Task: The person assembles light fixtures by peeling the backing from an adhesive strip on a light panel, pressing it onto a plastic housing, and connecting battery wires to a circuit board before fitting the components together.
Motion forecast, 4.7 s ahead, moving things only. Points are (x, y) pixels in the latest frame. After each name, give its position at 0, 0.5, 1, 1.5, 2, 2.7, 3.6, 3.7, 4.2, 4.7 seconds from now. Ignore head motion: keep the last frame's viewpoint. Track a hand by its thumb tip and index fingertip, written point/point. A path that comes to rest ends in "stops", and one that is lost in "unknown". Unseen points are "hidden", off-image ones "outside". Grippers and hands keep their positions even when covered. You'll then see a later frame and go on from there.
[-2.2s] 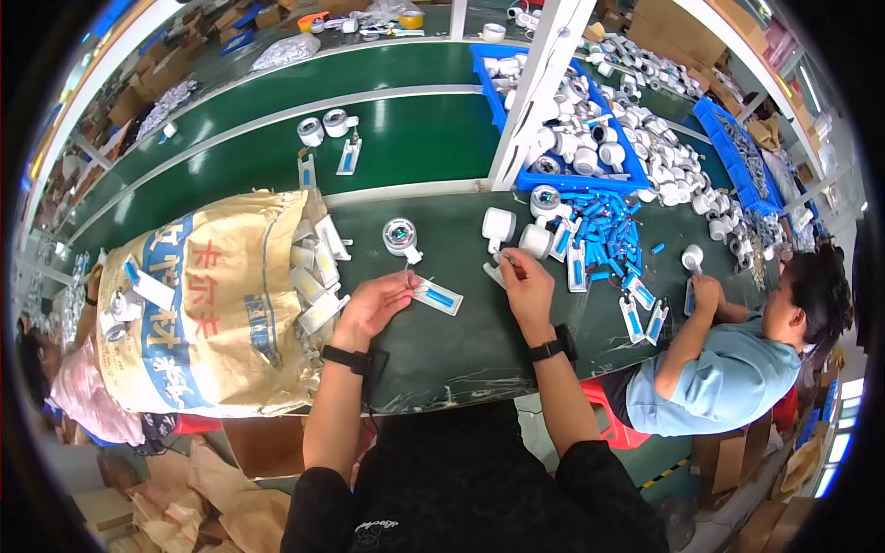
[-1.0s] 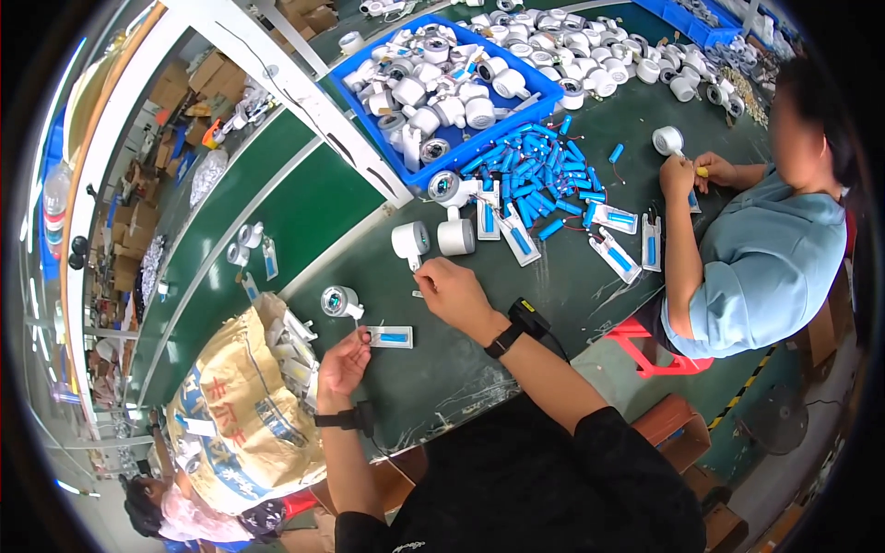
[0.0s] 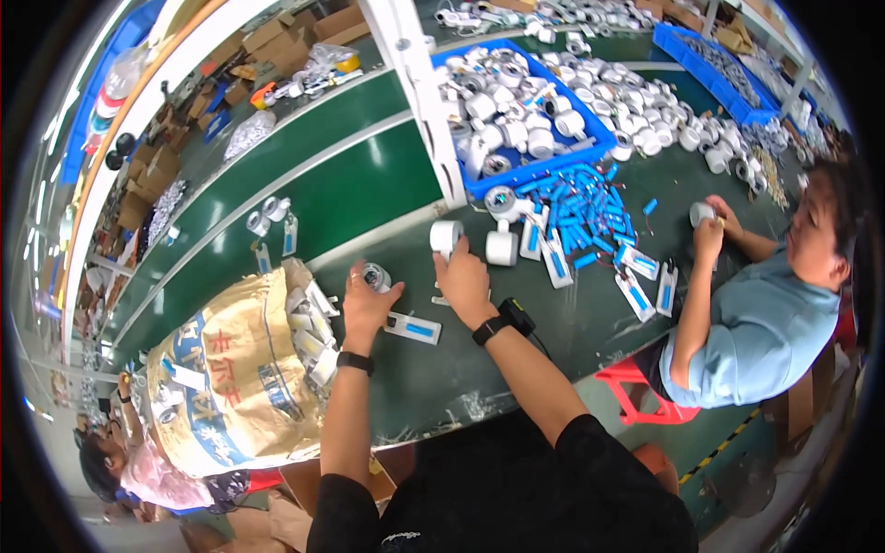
white lamp housing with wired battery panel: (375, 278) (302, 211) (265, 220) stops
white lamp housing with wired battery panel: (445, 236) (334, 197) (294, 206) stops
white lamp housing with wired battery panel: hidden hidden (418, 267) (382, 284) (365, 302) (345, 287) (354, 277) (354, 276) (362, 276) (362, 276)
white lamp housing with wired battery panel: (501, 202) (501, 202) (501, 202) (501, 202) (501, 202) (504, 212) (452, 235) (452, 235) (458, 232) (448, 229)
white lamp housing with wired battery panel: (501, 247) (501, 247) (501, 247) (490, 270) (488, 259) (469, 286) stops
left hand: (401, 287)/(359, 262) (315, 204)/(299, 200) (433, 270)/(409, 239) (381, 297)/(384, 264) (361, 311)/(349, 308) (367, 297)/(365, 305) (376, 299)/(382, 294) (376, 298)/(383, 291) (377, 297)/(386, 287) (382, 293)/(389, 286)
right hand: (436, 257)/(464, 240) (339, 200)/(350, 195) (522, 238)/(524, 223) (489, 288)/(483, 272) (502, 267)/(499, 250) (531, 228)/(536, 201) (503, 233)/(505, 219) (508, 244)/(505, 231) (499, 230)/(501, 222) (481, 222)/(480, 212)

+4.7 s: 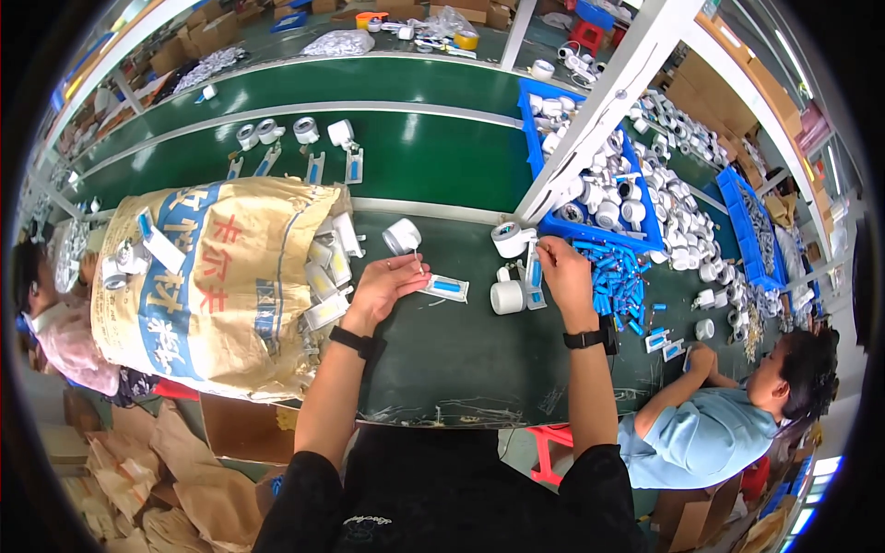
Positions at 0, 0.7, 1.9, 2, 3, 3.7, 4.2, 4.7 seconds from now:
white lamp housing with wired battery panel: (401, 236) (401, 236) (401, 236) (401, 236) (401, 236) (401, 236) (407, 176) (374, 134)
white lamp housing with wired battery panel: (509, 239) (504, 238) (502, 252) (503, 253) (502, 252) (506, 254) (444, 176) (433, 139)
left hand: (415, 263)/(420, 259) (413, 264)/(418, 259) (408, 266)/(414, 257) (408, 265)/(414, 256) (410, 263)/(415, 257) (420, 268)/(393, 249) (413, 190)/(388, 168) (365, 153)/(357, 148)
right hand: (539, 248)/(543, 240) (534, 253)/(543, 249) (527, 266)/(536, 256) (528, 265)/(536, 256) (523, 265)/(530, 256) (513, 267)/(537, 241) (439, 191)/(448, 180) (387, 190)/(388, 184)

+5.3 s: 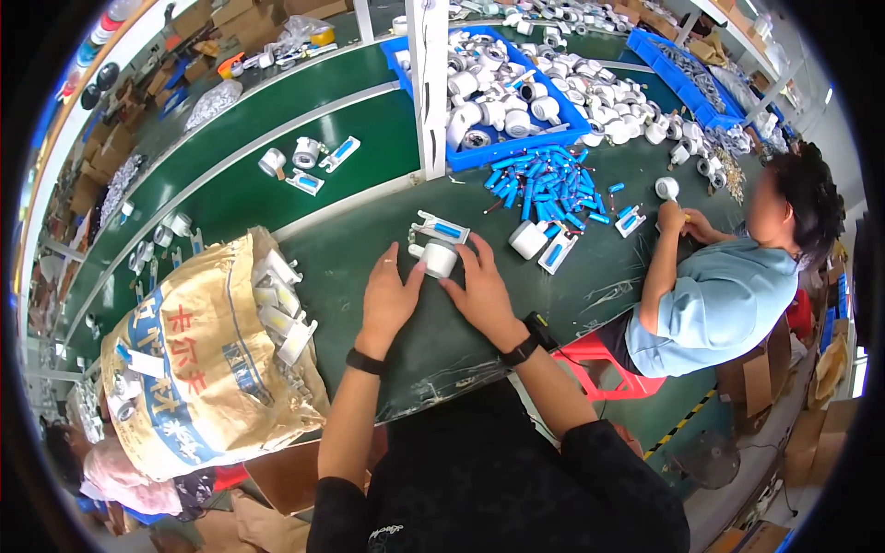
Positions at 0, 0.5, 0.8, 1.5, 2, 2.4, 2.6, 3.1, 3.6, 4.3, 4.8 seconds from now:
white lamp housing with wired battery panel: (438, 260) (396, 270) (367, 228) (312, 153) (287, 155) stops
white lamp housing with wired battery panel: (666, 188) (666, 188) (666, 188) (666, 188) (376, 274) (390, 315) (381, 291) (315, 168) (310, 136) (290, 137) (266, 127)
white lamp housing with wired battery panel: (527, 239) (527, 239) (527, 239) (527, 239) (514, 244) (488, 285) (459, 269) (368, 164) (375, 191) (354, 160) (340, 171)
left hand: (421, 270)/(395, 243) (406, 285)/(381, 258) (378, 244)/(352, 223) (331, 174)/(310, 167) (398, 288)/(371, 249) (405, 324)/(382, 282) (397, 303)/(371, 267) (336, 182)/(309, 172) (318, 159)/(306, 143) (312, 161)/(311, 163) (336, 155)/(336, 163)
right hand: (446, 287)/(458, 245) (436, 256)/(445, 219) (427, 228)/(433, 201) (515, 287)/(527, 266) (510, 262)/(530, 224) (481, 302)/(500, 268) (451, 287)/(470, 250) (361, 182)/(375, 145) (372, 206)/(383, 171) (347, 172)/(352, 136) (347, 181)/(347, 146)

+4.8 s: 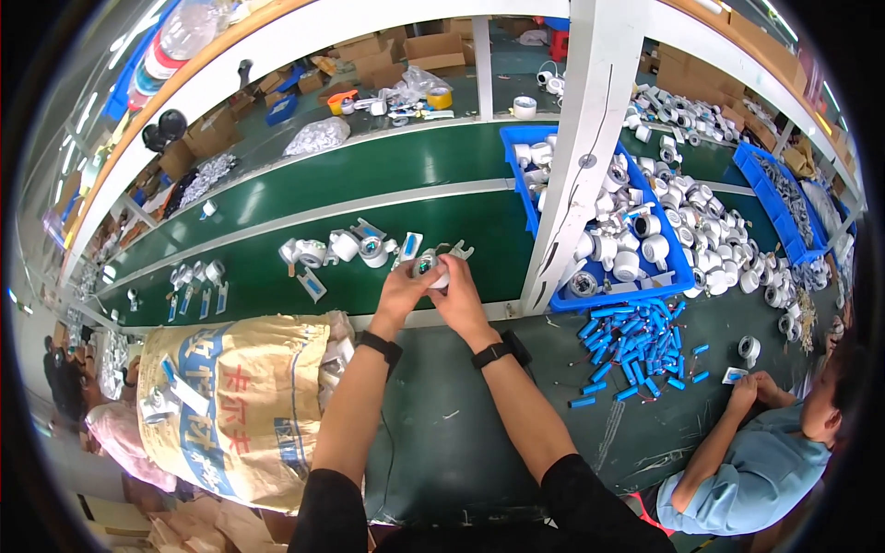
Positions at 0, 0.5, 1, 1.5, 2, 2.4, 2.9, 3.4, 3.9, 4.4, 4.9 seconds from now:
white lamp housing with wired battery panel: (373, 250) (373, 250) (373, 250) (351, 256) (351, 255) (344, 255) (324, 259) (315, 263) (313, 264) (300, 285) (277, 329)
white lamp housing with wired battery panel: (430, 268) (397, 284) (403, 266) stops
left hand: (431, 261)/(429, 262) (396, 283)/(394, 271) (407, 284)/(403, 250) (344, 248)/(339, 238) (343, 267)/(350, 249) (341, 263)/(345, 257) (347, 264)/(350, 258) (355, 261)/(355, 262) (351, 259)/(351, 260) (304, 251)/(299, 244) (344, 469)/(377, 457)
right hand: (436, 288)/(443, 252) (433, 271)/(425, 254) (443, 264)/(449, 258) (453, 271)/(458, 267) (444, 275)/(449, 272) (443, 276)/(450, 273) (446, 275)/(449, 261) (393, 333)/(392, 318) (405, 374)/(401, 362) (389, 364)/(389, 351) (345, 365)/(342, 356)

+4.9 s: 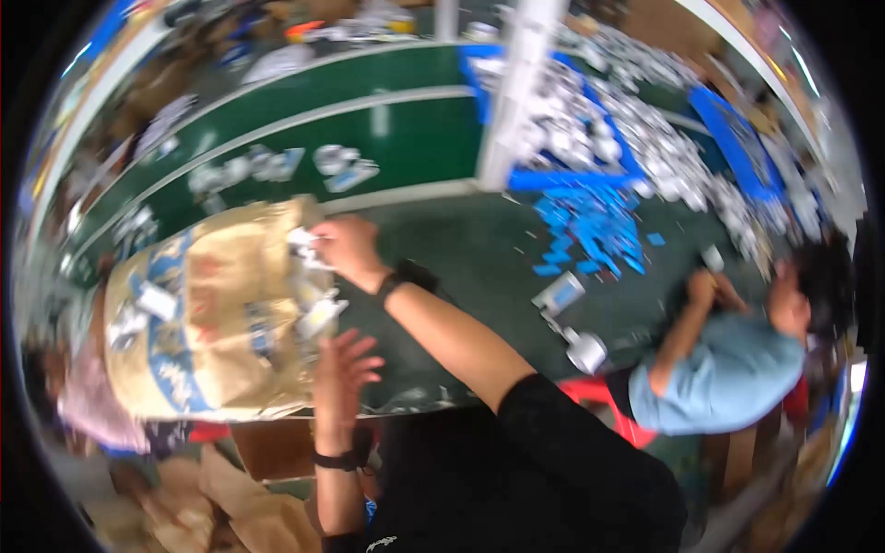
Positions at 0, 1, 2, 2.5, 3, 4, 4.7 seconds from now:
white lamp housing with wired battery panel: (586, 351) (524, 340) (430, 244) stops
white light panel with adhesive strip: (307, 246) (402, 333) (424, 320) (427, 326) (426, 327) (419, 331) (438, 331)
yellow adhesive backing strip: hidden (394, 339) (427, 330) (429, 335) (428, 335) (421, 337) (462, 297)
left hand: (321, 340)/(353, 332) (381, 316)/(405, 315) (410, 312)/(425, 297) (414, 314)/(430, 300) (412, 314)/(429, 301) (406, 313)/(426, 304) (431, 315)/(444, 304)
right hand: (320, 244)/(318, 235) (510, 354)/(513, 326) (439, 350)/(432, 341) (439, 352)/(433, 344) (440, 353)/(434, 346) (437, 358)/(428, 348) (484, 313)/(483, 303)

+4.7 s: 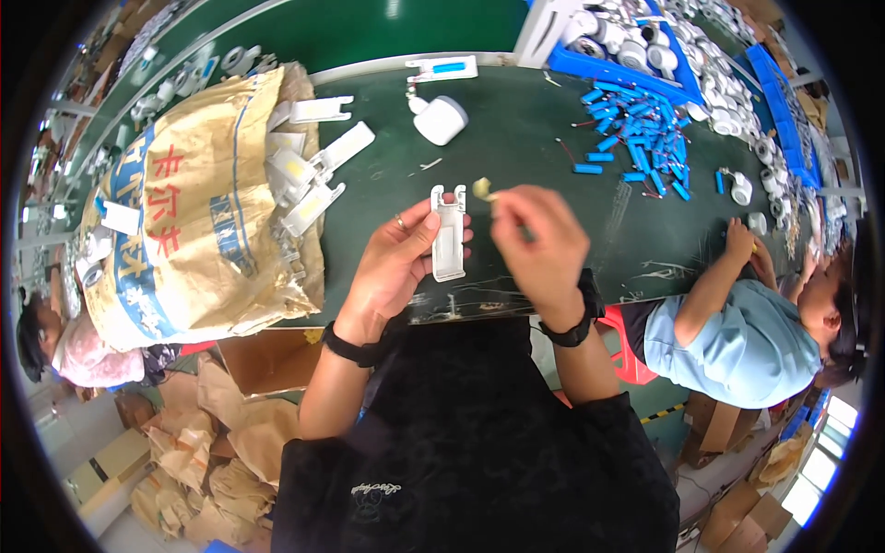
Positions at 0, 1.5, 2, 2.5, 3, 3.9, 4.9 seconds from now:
white light panel with adhesive strip: (448, 235) (679, 230) (679, 230) (679, 230) (679, 230) hidden hidden
white light panel with adhesive strip: (311, 209) (311, 209) (296, 216) (371, 259) (444, 228) (453, 237) (672, 230)
yellow adhesive backing strip: (311, 210) (311, 210) (311, 210) (380, 259) (443, 231) (452, 239) (586, 284)
left hand: (438, 210)/(455, 196) (232, 285)/(215, 260) (254, 334)/(241, 318) (334, 243)/(387, 221) (419, 215)/(446, 192) (432, 222)/(456, 204) (518, 216)/(510, 187)
right hand: (510, 212)/(510, 200) (312, 380)/(292, 372) (319, 255)/(309, 242) (397, 285)/(367, 286) (459, 261)/(453, 247) (463, 262)/(460, 254) (596, 288)/(602, 285)

